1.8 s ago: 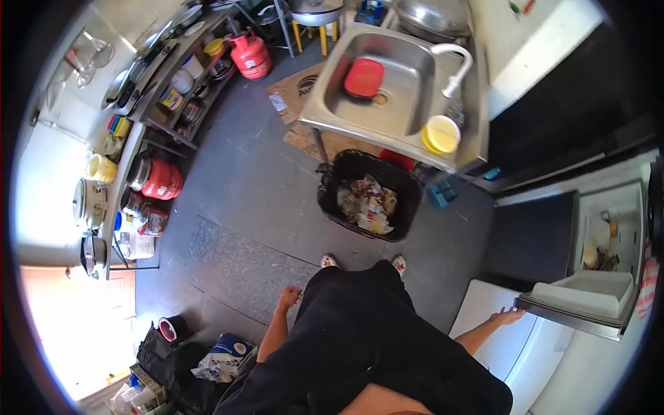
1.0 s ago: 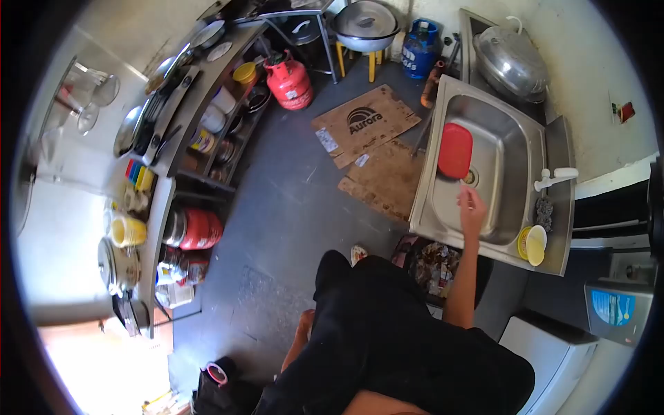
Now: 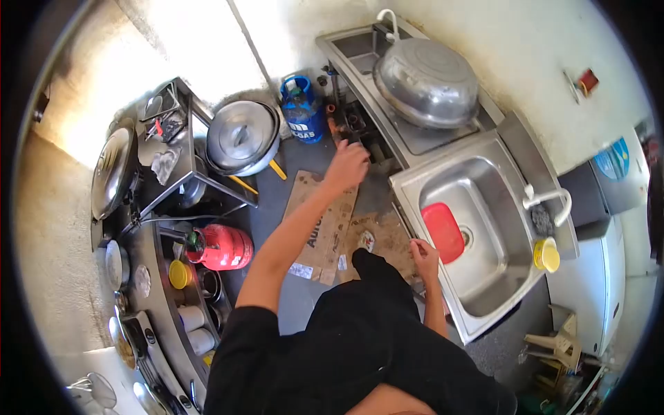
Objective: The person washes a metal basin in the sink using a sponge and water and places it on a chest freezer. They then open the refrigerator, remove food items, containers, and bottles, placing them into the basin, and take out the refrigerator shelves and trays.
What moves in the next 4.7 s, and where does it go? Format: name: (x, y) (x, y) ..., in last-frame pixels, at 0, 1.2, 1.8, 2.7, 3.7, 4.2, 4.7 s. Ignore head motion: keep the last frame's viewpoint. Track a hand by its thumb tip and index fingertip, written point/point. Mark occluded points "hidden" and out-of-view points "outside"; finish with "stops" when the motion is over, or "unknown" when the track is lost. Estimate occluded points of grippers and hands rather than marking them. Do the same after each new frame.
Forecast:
large metal basin: (426, 83) (419, 57) (456, 152) (471, 244) (465, 247) stops
left hand: (368, 164)/(368, 156) (363, 10)/(364, 5) (416, 111)/(421, 100) (459, 189)/(457, 188) (522, 252)/(511, 252) (529, 248)/(519, 247) (517, 244)/(510, 240)
right hand: (414, 243)/(411, 242) (410, 234)/(411, 234) (460, 261)/(458, 257) (485, 301)/(490, 305) (522, 282)/(526, 284) (539, 243)/(545, 249) (535, 245)/(539, 242)

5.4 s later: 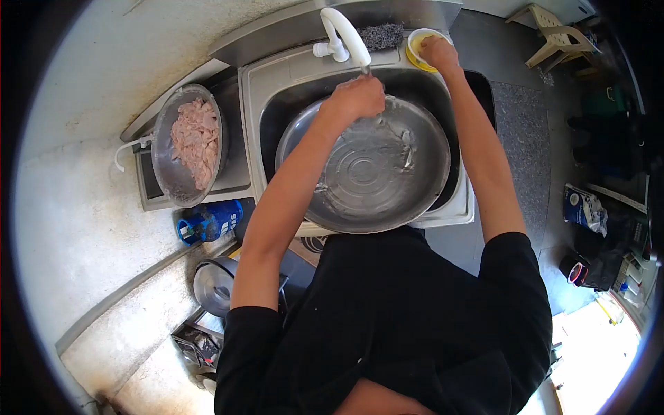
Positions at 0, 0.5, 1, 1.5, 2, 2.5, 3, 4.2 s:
large metal basin: (363, 165) (363, 165) (363, 165) (364, 165) (358, 162) (357, 162) (363, 160) (341, 162)
round yellow sponge: (426, 46) (424, 44) (430, 23) (367, 127) (406, 103) (400, 101) (344, 165) (427, 45)
left hand: (379, 97)/(375, 99) (374, 103)/(375, 100) (311, 138)/(306, 123) (289, 172)/(276, 162) (289, 179)/(275, 169) (289, 177)/(276, 168) (291, 177)/(272, 165) (321, 120)/(321, 112)
right hand: (419, 49)/(422, 44) (418, 49)/(421, 47) (433, 20)/(439, 21) (361, 138)/(365, 128) (395, 107)/(401, 98) (390, 112)/(395, 99) (336, 170)/(338, 164) (348, 81)/(348, 92)

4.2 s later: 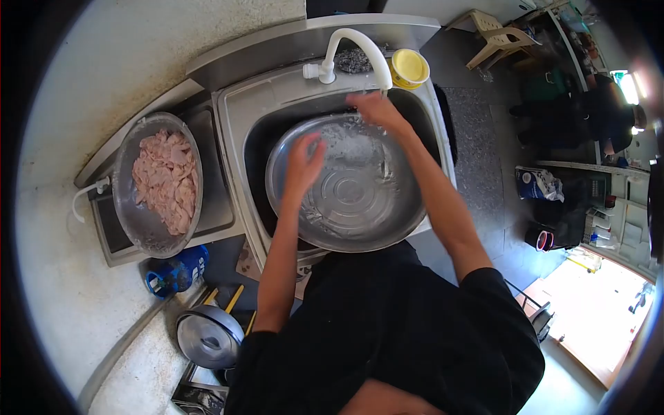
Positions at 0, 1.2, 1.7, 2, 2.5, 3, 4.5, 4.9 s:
large metal basin: (348, 184) (357, 174) (418, 149) (414, 184) (315, 183) (299, 189) (340, 223) (392, 224)
left hand: (324, 143)/(319, 135) (307, 154)/(301, 151) (404, 144)/(404, 143) (344, 136)/(339, 132) (217, 193)/(211, 192) (216, 253)/(213, 255) (243, 247)/(234, 240) (294, 240)/(283, 230)
right hand: (352, 103)/(349, 113) (407, 173)/(418, 165) (350, 198)/(376, 191) (515, 180)/(518, 183) (407, 141)/(407, 143) (366, 101)/(364, 101) (413, 144)/(409, 152) (456, 157)/(450, 164)

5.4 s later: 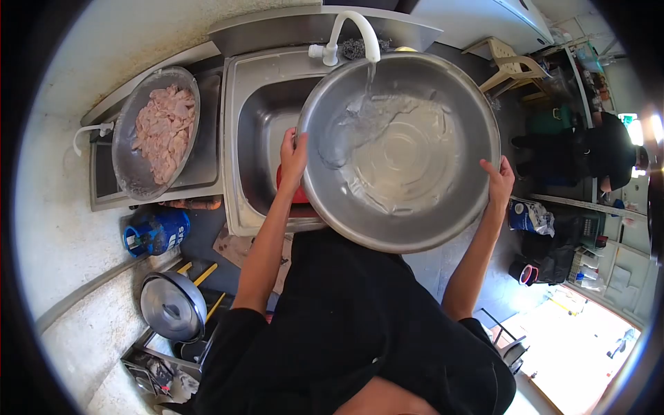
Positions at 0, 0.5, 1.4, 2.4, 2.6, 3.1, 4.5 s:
large metal basin: (398, 153) (403, 111) (378, 141) (332, 142) (357, 151) (376, 156) (341, 160)
left hand: (305, 135)/(303, 130) (400, 186)/(398, 157) (297, 113)/(282, 85) (275, 174)/(257, 154) (303, 174)/(287, 156) (327, 171)/(315, 153) (236, 165)/(232, 158)
right hand: (484, 160)/(487, 161) (452, 145)/(460, 163) (464, 170)/(472, 171) (349, 76)/(342, 86) (339, 75)/(332, 79) (326, 80)/(325, 68) (425, 168)/(432, 163)

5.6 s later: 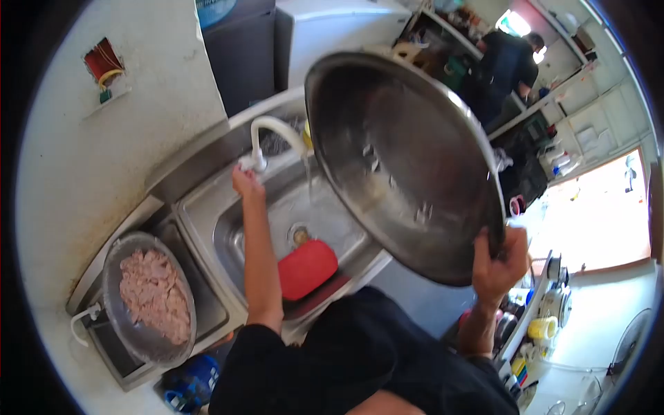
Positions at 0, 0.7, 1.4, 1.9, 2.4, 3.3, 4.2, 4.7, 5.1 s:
large metal basin: (405, 166) (449, 199) (462, 218) (506, 207) (525, 199) (484, 79) outside outside outside
gray upper refrigerator door: (230, 8) (230, 8) (230, 8) (230, 8) (230, 8) (230, 8) (230, 8) outside outside
left hand: (238, 162)/(239, 160) (229, 151)/(233, 153) (319, 263)/(316, 262) (366, 253)/(363, 250) (428, 211)/(427, 211) (390, 159)/(389, 162) (292, 54)/(290, 54) outside outside
right hand: (488, 230)/(496, 242) (512, 244)/(523, 245) (492, 234)/(500, 233) (507, 227)/(513, 224) (518, 234)/(524, 235) (489, 107)/(493, 106) (372, 4)/(373, 3) (336, 2)/(335, 3) outside/(331, 3)

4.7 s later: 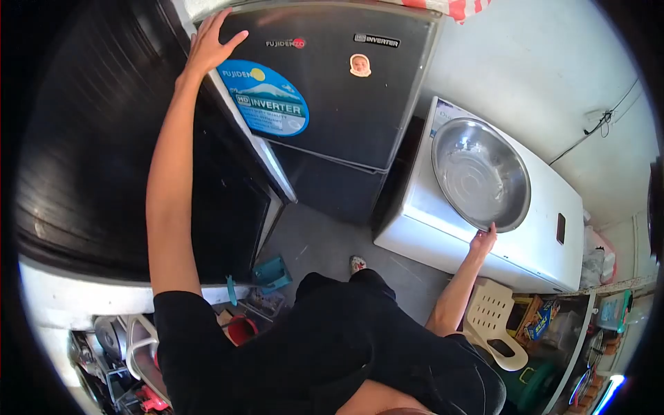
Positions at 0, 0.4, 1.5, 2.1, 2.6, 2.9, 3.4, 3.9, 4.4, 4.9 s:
large metal basin: (480, 174) (470, 152) hidden hidden hidden hidden hidden hidden hidden hidden
gray upper refrigerator door: (322, 83) (323, 87) (466, 232) (447, 191) (436, 174) (434, 170) (432, 168) hidden hidden hidden
plastic bag with yellow food: hidden hidden (278, 120) (335, 91) (338, 91) (339, 92) (340, 93) (333, 81) (337, 81) (293, 129)
blue cheese box: hidden hidden (369, 91) (369, 91) (369, 91) (369, 91) (374, 80) (353, 42) (352, 42) (303, 79)
left hand: (242, 32)/(228, 7) (232, 30)/(226, 8) (302, 225)/(307, 213) (339, 89)/(320, 64) (344, 101)/(342, 85) (354, 104)/(351, 82) (349, 87)/(350, 81) (343, 48)/(341, 45) (343, 50)/(341, 43) (301, 92)/(301, 82)
right hand: (493, 224)/(493, 224) (461, 244)/(459, 245) outside/(542, 402) outside (467, 394)/(518, 358) (458, 383)/(514, 349) (437, 392)/(498, 361) unknown

